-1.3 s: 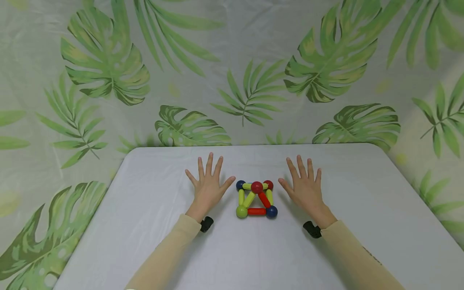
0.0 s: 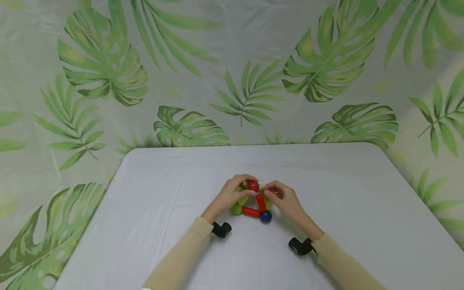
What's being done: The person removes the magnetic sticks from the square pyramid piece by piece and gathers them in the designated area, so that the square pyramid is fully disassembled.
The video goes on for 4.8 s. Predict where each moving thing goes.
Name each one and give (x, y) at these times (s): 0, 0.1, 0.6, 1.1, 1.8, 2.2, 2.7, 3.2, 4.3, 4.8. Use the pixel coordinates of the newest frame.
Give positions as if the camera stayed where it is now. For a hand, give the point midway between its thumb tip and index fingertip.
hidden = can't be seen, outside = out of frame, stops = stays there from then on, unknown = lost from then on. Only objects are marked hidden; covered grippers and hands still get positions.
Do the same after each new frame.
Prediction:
red magnetic ball: (253, 186) (254, 188) (255, 187) (255, 182) (253, 183) (257, 182) (259, 186) (258, 186) (242, 160) (244, 158)
red magnetic ball: hidden hidden hidden (270, 211) (269, 212) (243, 218) stops
dark blue magnetic ball: (265, 217) (264, 218) (245, 218) (241, 215) (239, 213) hidden hidden hidden (239, 189) (239, 189)
dark blue magnetic ball: hidden hidden (260, 182) (264, 184) (266, 186) (268, 206) (267, 212) (268, 218) stops
lime green magnetic ball: (236, 209) (236, 209) hidden hidden hidden hidden hidden (266, 191) stops
red magnetic stick: (261, 203) (261, 205) (250, 205) (247, 202) (245, 201) (244, 187) stops
red magnetic stick: (251, 212) (250, 213) (241, 206) (240, 203) hidden hidden hidden hidden (253, 189) (253, 189)
yellow magnetic stick: (262, 188) (264, 190) (263, 196) (263, 199) (261, 200) (245, 204) (242, 205) (243, 206) (247, 204) (247, 204)
yellow magnetic stick: (243, 200) (243, 201) hidden hidden hidden hidden hidden (266, 192) stops
yellow magnetic stick: hidden hidden hidden (262, 183) (261, 184) (261, 194) (263, 199) (264, 205) stops
yellow magnetic stick: (268, 204) (268, 205) (259, 212) (256, 212) (253, 212) (237, 209) hidden hidden (240, 201) (240, 201)
light blue magnetic stick: hidden hidden hidden (265, 191) (266, 198) (256, 211) (252, 214) (252, 217) stops
left hand: (260, 186) (260, 187) (260, 186) (259, 180) (259, 180) (261, 180) (265, 186) (264, 186) (246, 159) (246, 155)

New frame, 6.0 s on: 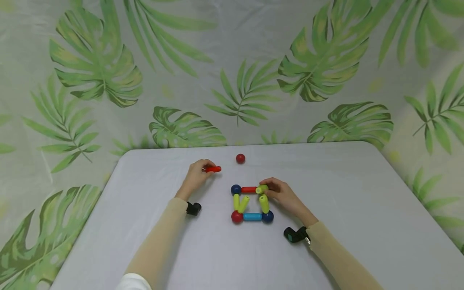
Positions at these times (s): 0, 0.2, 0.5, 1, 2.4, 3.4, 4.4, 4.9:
red magnetic stick: (213, 169) (204, 169) stops
yellow magnetic stick: (244, 205) (244, 205) (244, 205) (243, 205) (201, 172) stops
yellow magnetic stick: (260, 190) (260, 190) (260, 190) (260, 190) (260, 190) (231, 178) (201, 175) (200, 175)
left hand: (219, 169) (208, 169) (206, 167) (250, 201) (206, 170) (230, 177) (205, 173) (266, 205)

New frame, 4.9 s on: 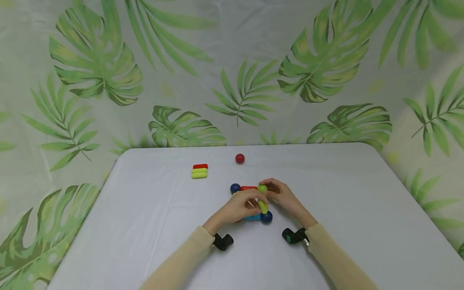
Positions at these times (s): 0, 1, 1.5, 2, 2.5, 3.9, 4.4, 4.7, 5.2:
dark blue magnetic ball: (235, 188) (235, 188) (235, 188) (234, 189) (229, 161) (233, 163) stops
red magnetic stick: (249, 188) (249, 188) (249, 188) (249, 188) (249, 188) (242, 187) (200, 185) stops
yellow magnetic stick: (262, 206) (200, 180) stops
left hand: (266, 205) (199, 179) (222, 183) (242, 191) (235, 159) (243, 186) (202, 184) (211, 183) (241, 201)

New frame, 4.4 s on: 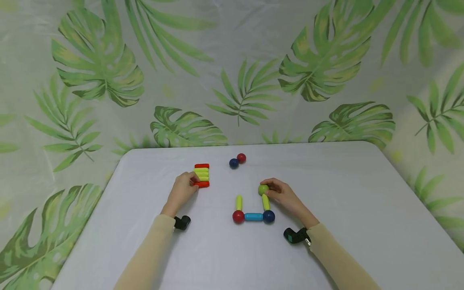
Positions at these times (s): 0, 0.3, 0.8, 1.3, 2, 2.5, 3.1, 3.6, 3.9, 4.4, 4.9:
red magnetic ball: (239, 217) (239, 217) (239, 217) (239, 217) (239, 217) (239, 217) (239, 215) (234, 186) (235, 171) stops
yellow magnetic stick: (239, 203) (239, 203) (237, 202) (228, 193) (202, 187) stops
left hand: (203, 183) (212, 182) (243, 200) (230, 193) (202, 187) (201, 184) (244, 213) (240, 186) (238, 169) (248, 183) (260, 217)

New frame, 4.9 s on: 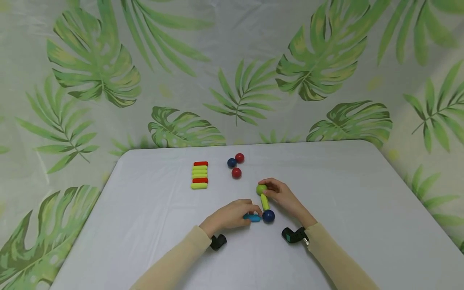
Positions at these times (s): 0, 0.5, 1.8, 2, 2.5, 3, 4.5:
dark blue magnetic ball: (268, 216) (268, 216) (234, 198) (224, 191) (222, 174) (226, 173) (231, 185)
yellow magnetic stick: (265, 202) (265, 202) (251, 201) (251, 200) (250, 199) (250, 199) (198, 197)
light blue magnetic stick: (252, 217) (202, 194) (196, 192) stops
left hand: (259, 217) (208, 193) (242, 199) (230, 191) (228, 172) (235, 175) (201, 197)
right hand: (264, 187) (263, 186) (264, 193) (263, 193) (263, 193) (264, 193) (256, 179)

